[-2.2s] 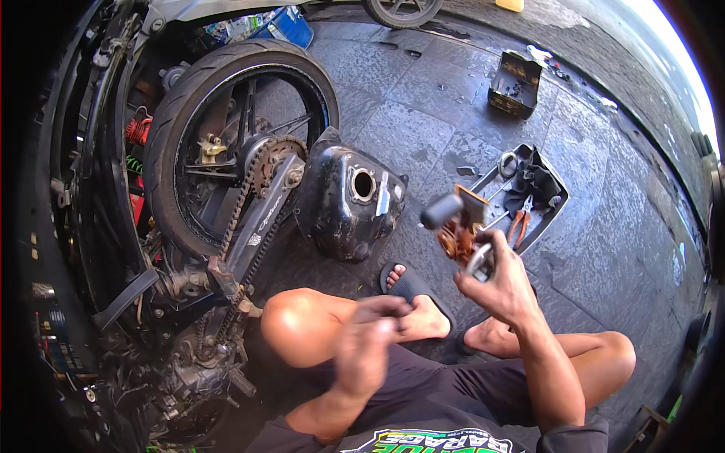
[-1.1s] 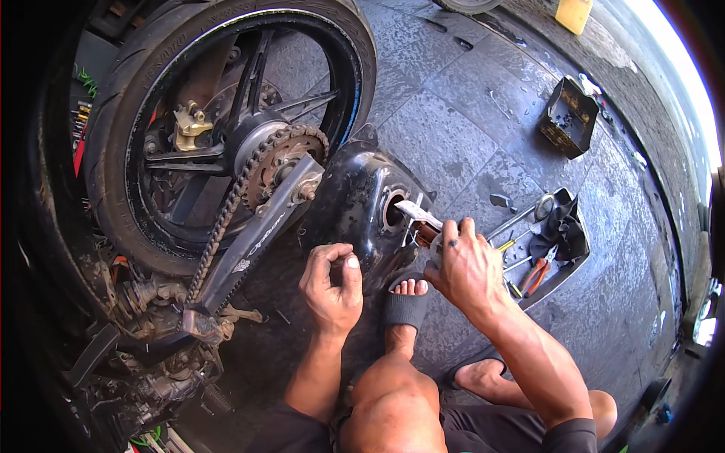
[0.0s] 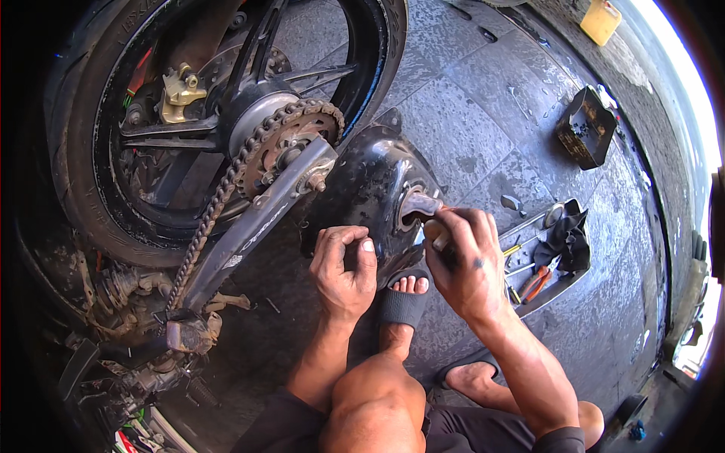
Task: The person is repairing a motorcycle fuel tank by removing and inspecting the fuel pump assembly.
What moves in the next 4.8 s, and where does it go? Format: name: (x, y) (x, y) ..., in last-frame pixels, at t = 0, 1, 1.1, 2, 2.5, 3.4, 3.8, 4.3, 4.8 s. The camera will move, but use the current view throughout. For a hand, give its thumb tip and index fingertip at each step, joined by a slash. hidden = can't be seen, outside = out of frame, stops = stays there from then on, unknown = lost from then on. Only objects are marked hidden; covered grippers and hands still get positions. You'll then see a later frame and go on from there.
fuel pump assembly with white cap: (433, 221) (432, 219) (435, 222) (446, 223) (432, 219) (431, 229) (440, 228) (450, 209) (433, 208)
left hand: (365, 238)/(360, 232) (414, 230)/(421, 202) (409, 232)/(412, 212) (412, 245)/(417, 227) (402, 240)/(404, 232) (383, 232)/(383, 223) (382, 233)/(380, 224) (380, 229)/(378, 221) (375, 227)/(372, 221)
right hand: (435, 246)/(440, 211) (420, 252)/(447, 209) (414, 255)/(449, 212) (415, 257)/(456, 208) (417, 232)/(433, 216) (453, 232)/(422, 214) (399, 241)/(435, 217) (411, 229)/(446, 189) (410, 228)/(432, 194)

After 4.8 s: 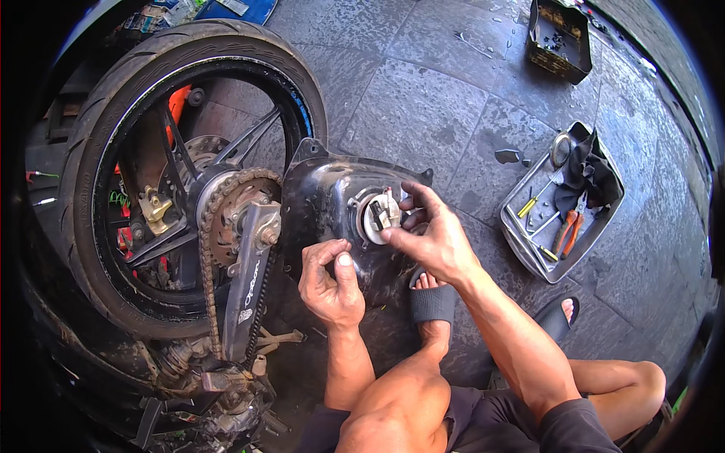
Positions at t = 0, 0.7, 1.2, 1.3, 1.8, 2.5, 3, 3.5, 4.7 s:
metal retaining ring: (561, 149) (561, 149) (552, 150) (570, 146) (418, 260) (380, 202) (381, 214) stops
left hand: (342, 251)/(342, 245) (372, 266)/(382, 243) (337, 359)/(287, 261) (325, 268)/(308, 238) (382, 270)/(378, 266) (356, 237)/(342, 220) (377, 252)/(355, 210) (356, 243)/(347, 215) (367, 245)/(350, 209)
right hand: (386, 235)/(406, 188) (407, 230)/(422, 200) (539, 162)/(547, 157) (557, 156)/(563, 155) (413, 260)/(409, 266) (406, 212)/(401, 214) (409, 216)/(406, 215) (395, 241)/(402, 202) (381, 257)/(400, 213)

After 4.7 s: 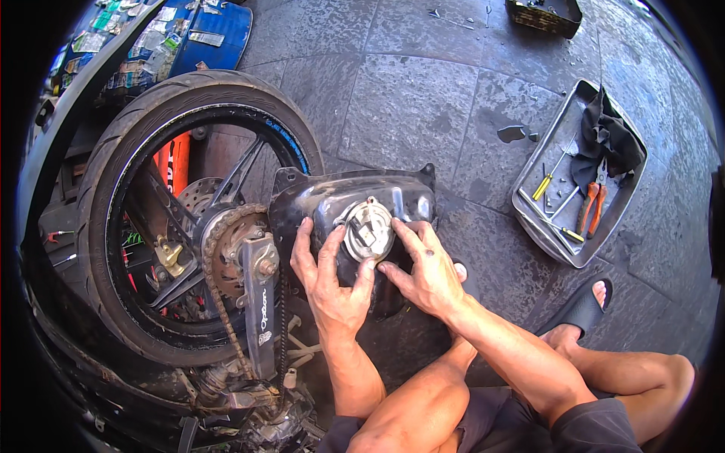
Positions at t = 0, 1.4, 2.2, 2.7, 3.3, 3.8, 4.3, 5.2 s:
black-handled screwdriver: (554, 234) (554, 234) hidden hidden hidden (562, 235) (489, 260) (383, 285)
bunch of small bolts: (553, 199) (553, 199) (509, 243) (489, 261) (491, 259) (478, 254) (473, 254) (407, 281)
left hand: (365, 261)/(340, 230) (323, 260)/(296, 227) (493, 246)/(503, 246) (484, 238)/(496, 250) (487, 238)/(501, 245) (474, 230)/(491, 231) (464, 221)/(484, 228) (381, 258)/(412, 239)
right hand: (385, 268)/(397, 221) (434, 242)/(443, 219) (549, 199)/(554, 187) (545, 203)/(551, 193) (541, 199)/(550, 197) (559, 224)/(571, 223) (517, 256)/(517, 248) (429, 275)/(427, 265)

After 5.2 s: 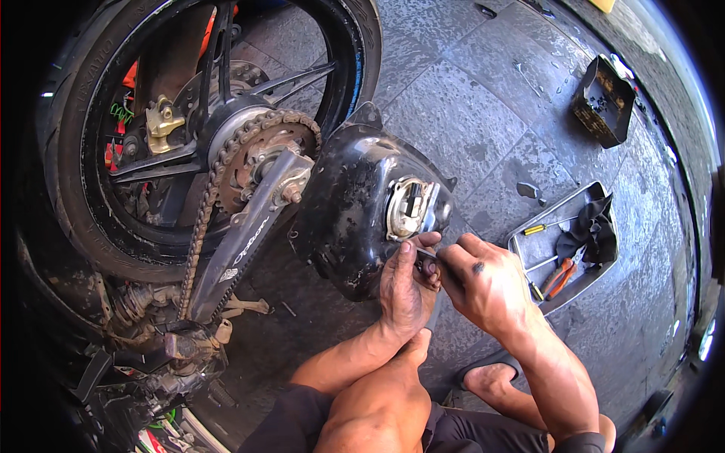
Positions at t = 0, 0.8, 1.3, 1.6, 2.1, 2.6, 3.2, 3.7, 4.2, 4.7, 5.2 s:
black-handled screwdriver: (442, 262) (434, 263) (424, 263) (426, 256) (419, 263) (408, 258) (451, 262) (468, 247) (471, 269) (472, 262) (470, 219)
bunch of small bolts: (425, 270) (426, 275) (426, 274) (428, 270) (424, 272) hidden hidden hidden (446, 259) (449, 252) (458, 231)
left hand: (402, 239)/(433, 234) (413, 238)/(432, 244) (412, 243)/(436, 241) (410, 239)/(436, 235) (410, 240)/(435, 241) (431, 248)/(441, 241) (443, 247)/(454, 248) (443, 245)/(454, 246) (434, 233)/(450, 234) (431, 224)/(441, 226) (424, 203)/(445, 202)
right hand: (446, 272)/(449, 262) (447, 268)/(455, 260) (449, 265)/(456, 269) (457, 266)/(458, 263) (439, 264)/(446, 256) (440, 258)/(455, 261) (475, 265)/(489, 266) (474, 256)/(485, 255) (471, 276)/(480, 277) (469, 266)/(478, 270) (462, 224)/(470, 226)

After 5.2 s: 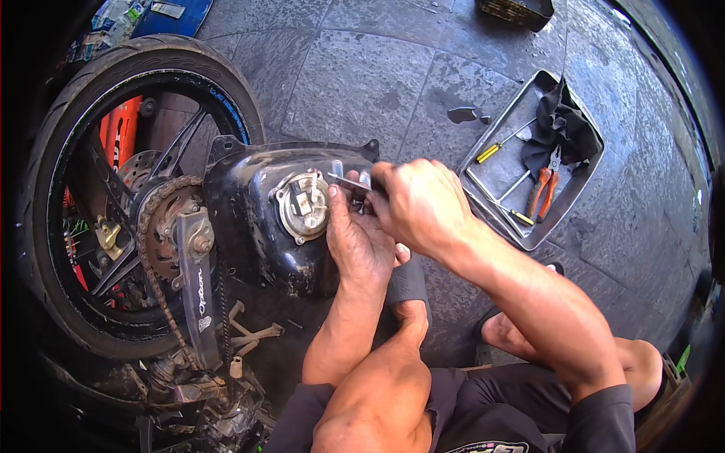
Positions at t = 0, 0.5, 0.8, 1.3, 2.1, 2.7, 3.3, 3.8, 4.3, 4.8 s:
black-handled screwdriver: (368, 188) (343, 181) (343, 178) (334, 175) (346, 172) (332, 173) (333, 171) (406, 206) (403, 216) (367, 211)
bunch of small bolts: (360, 206) hidden hidden hidden hidden hidden hidden (387, 230) hidden hidden
left hand: (329, 189)/(354, 176) (325, 185)/(358, 165) (331, 178)/(354, 159) (330, 166)/(356, 152) (335, 167)/(358, 158) (392, 195)/(396, 190) (399, 206)/(403, 203) (369, 207)/(386, 209) (368, 217)/(384, 215) (350, 216)/(367, 204)
right hand: (371, 193)/(386, 190) (357, 192)/(363, 179) (358, 180)/(368, 173) (355, 180)/(368, 171) (363, 181)/(373, 172) (356, 167)/(366, 171) (355, 166)/(363, 169) (416, 207)/(428, 206) (409, 221)/(422, 218) (374, 218)/(390, 216)

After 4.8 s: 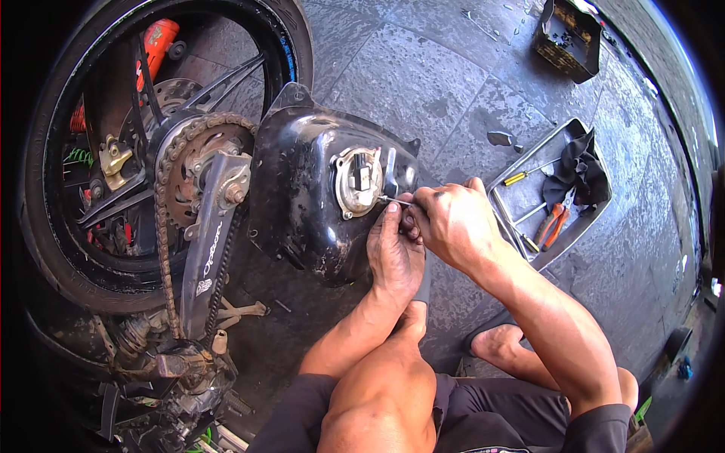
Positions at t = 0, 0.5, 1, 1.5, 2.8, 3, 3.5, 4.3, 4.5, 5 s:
black-handled screwdriver: (408, 204) (403, 201) (409, 203) (407, 202) (451, 219) (452, 216) (449, 217) (430, 208) (402, 183) (387, 169)
left hand: (389, 204)/(407, 197) (393, 200)/(408, 194) (394, 195)/(414, 196) (395, 193)/(413, 193) (424, 214)/(455, 202) (428, 210)/(456, 201) (410, 200)/(427, 202) (401, 209)/(420, 193) (374, 185)/(403, 164) (363, 175)/(396, 146)
right hand: (415, 211)/(430, 213) (412, 207)/(427, 209) (424, 213)/(432, 205) (426, 212)/(429, 196) (451, 238)/(457, 222) (449, 230)/(455, 216) (452, 225)/(457, 222) (435, 216)/(433, 204) (406, 190)/(405, 174) (393, 178)/(405, 174)

